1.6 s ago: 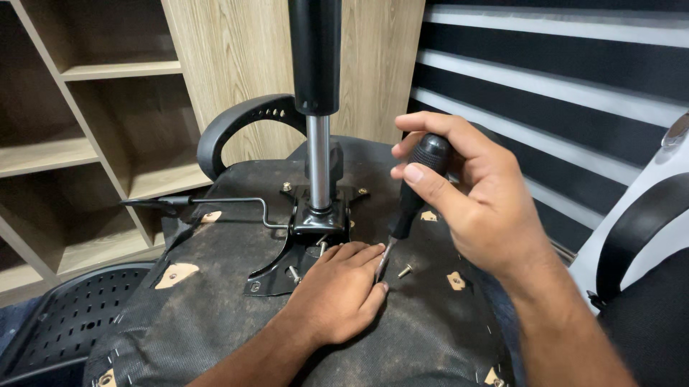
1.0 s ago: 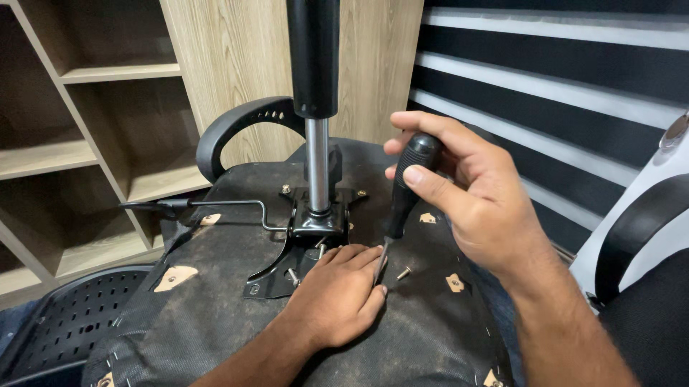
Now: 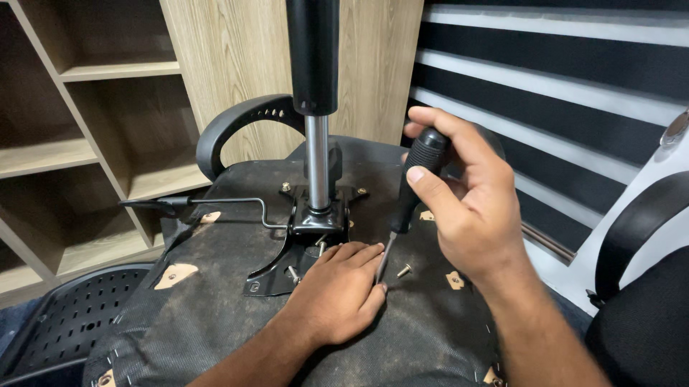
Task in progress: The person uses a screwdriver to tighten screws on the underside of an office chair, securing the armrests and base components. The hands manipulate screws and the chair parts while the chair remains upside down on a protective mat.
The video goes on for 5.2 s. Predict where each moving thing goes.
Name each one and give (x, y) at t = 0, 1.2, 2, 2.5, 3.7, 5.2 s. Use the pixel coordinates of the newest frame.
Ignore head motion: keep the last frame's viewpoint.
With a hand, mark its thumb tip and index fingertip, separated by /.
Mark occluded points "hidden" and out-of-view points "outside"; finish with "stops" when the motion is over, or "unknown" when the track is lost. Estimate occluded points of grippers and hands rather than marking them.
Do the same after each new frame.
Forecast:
left hand: (380, 287)/(381, 254) (383, 284)/(379, 254) (380, 289)/(380, 254) (380, 293)/(379, 252) (398, 300)/(403, 231) (391, 278)/(393, 271)
right hand: (408, 174)/(414, 117) (394, 171)/(395, 125) (382, 161)/(396, 123) (377, 168)/(397, 128) (411, 162)/(418, 126) (396, 163)/(408, 123)

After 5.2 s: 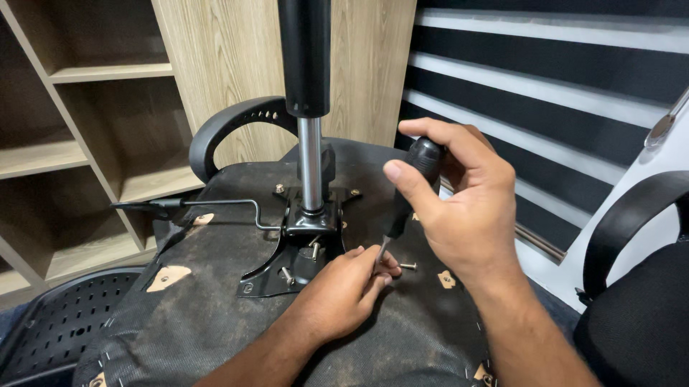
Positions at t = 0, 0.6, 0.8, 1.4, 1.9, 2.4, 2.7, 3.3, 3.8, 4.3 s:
left hand: (386, 278)/(387, 271) (385, 275)/(390, 272) (386, 274)/(390, 270) (384, 275)/(389, 269) (378, 282)/(387, 267) (376, 282)/(387, 269) (374, 286)/(389, 270) (376, 289)/(388, 269) (377, 280)/(386, 269) (379, 280)/(386, 271)

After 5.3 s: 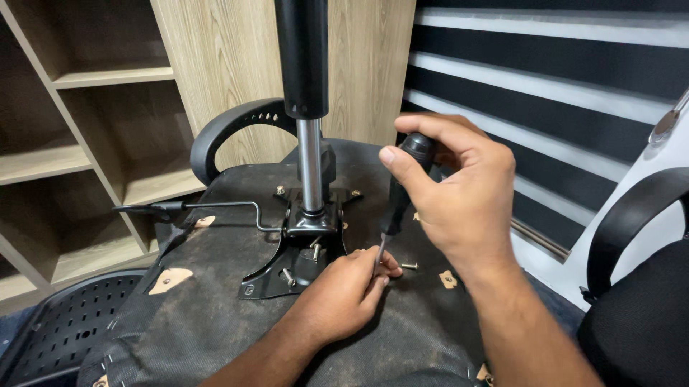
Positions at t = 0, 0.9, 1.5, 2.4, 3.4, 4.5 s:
right hand: (385, 153)/(395, 121) (400, 158)/(393, 114) (402, 155)/(392, 122) (391, 156)/(396, 128) (380, 164)/(391, 141) (385, 172)/(384, 123)

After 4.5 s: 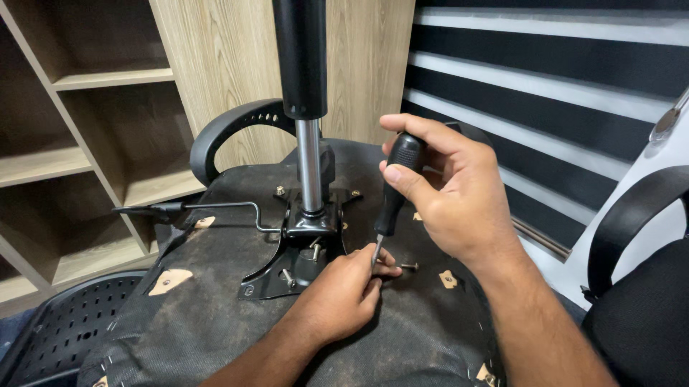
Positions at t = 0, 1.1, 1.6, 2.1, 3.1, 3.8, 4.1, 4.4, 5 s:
left hand: (376, 282)/(387, 265) (374, 287)/(384, 261) (371, 290)/(385, 262) (368, 290)/(387, 263) (365, 292)/(387, 259) (371, 298)/(386, 256) (378, 296)/(387, 260) (379, 284)/(386, 263) (380, 288)/(386, 264)
right hand: (384, 173)/(383, 124) (378, 163)/(374, 115) (373, 165)/(380, 118) (363, 174)/(384, 123) (362, 172)/(380, 125) (375, 176)/(381, 121) (367, 184)/(371, 125) (364, 183)/(372, 126) (358, 186)/(367, 126)

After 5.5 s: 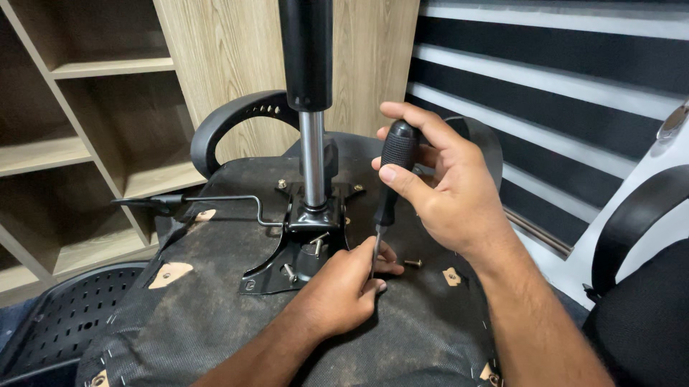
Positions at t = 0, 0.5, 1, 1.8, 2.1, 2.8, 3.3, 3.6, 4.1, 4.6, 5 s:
black-handled screwdriver: (388, 197) (390, 198) (386, 196) (382, 199) (392, 198) (405, 200) (393, 203) (390, 201) stops
left hand: (381, 284)/(388, 261) (379, 282)/(388, 262) (375, 286)/(389, 260) (371, 286)/(388, 262) (373, 287)/(389, 263) (386, 296)/(391, 259) (373, 294)/(389, 253) (366, 283)/(385, 254) (369, 285)/(386, 261) (386, 276)/(382, 252) (382, 275)/(377, 251)
right hand: (378, 173)/(383, 110) (377, 175)/(389, 112) (375, 166)/(377, 116) (370, 181)/(368, 114) (364, 177)/(382, 119) (385, 169)/(410, 112) (372, 181)/(390, 114) (368, 181)/(385, 113) (368, 176)/(377, 118) (365, 173)/(360, 129) (365, 166)/(371, 132)

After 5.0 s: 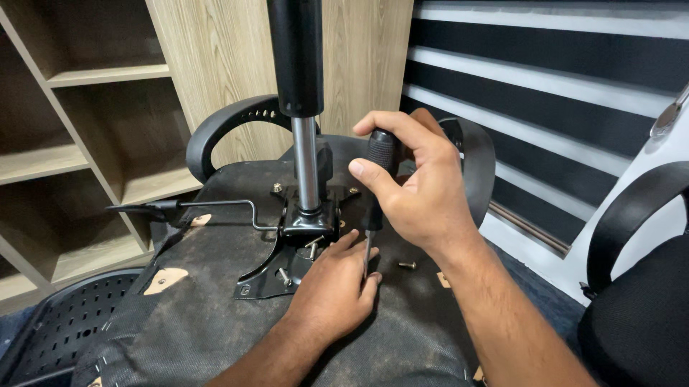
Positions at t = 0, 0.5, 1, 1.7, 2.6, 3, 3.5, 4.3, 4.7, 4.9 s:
black-handled screwdriver: (375, 203) (374, 200) (373, 201) (374, 204) (377, 203) (370, 205) (361, 205) (373, 204) (406, 209) (426, 200)
left hand: (376, 277)/(371, 253) (376, 277)/(372, 261) (375, 279)/(371, 262) (373, 281)/(368, 259) (376, 281)/(372, 250) (377, 281)/(372, 256) (376, 279)/(370, 253) (374, 280)/(374, 257) (376, 284)/(373, 255) (380, 300)/(374, 257)
right hand: (355, 169)/(360, 136) (363, 173)/(359, 122) (353, 175)/(357, 135) (378, 132)/(358, 136) (386, 123)/(380, 144) (374, 118)/(365, 144) (356, 121)/(348, 143) (378, 118)/(366, 140) (440, 131)/(408, 161) (473, 124)/(432, 153)

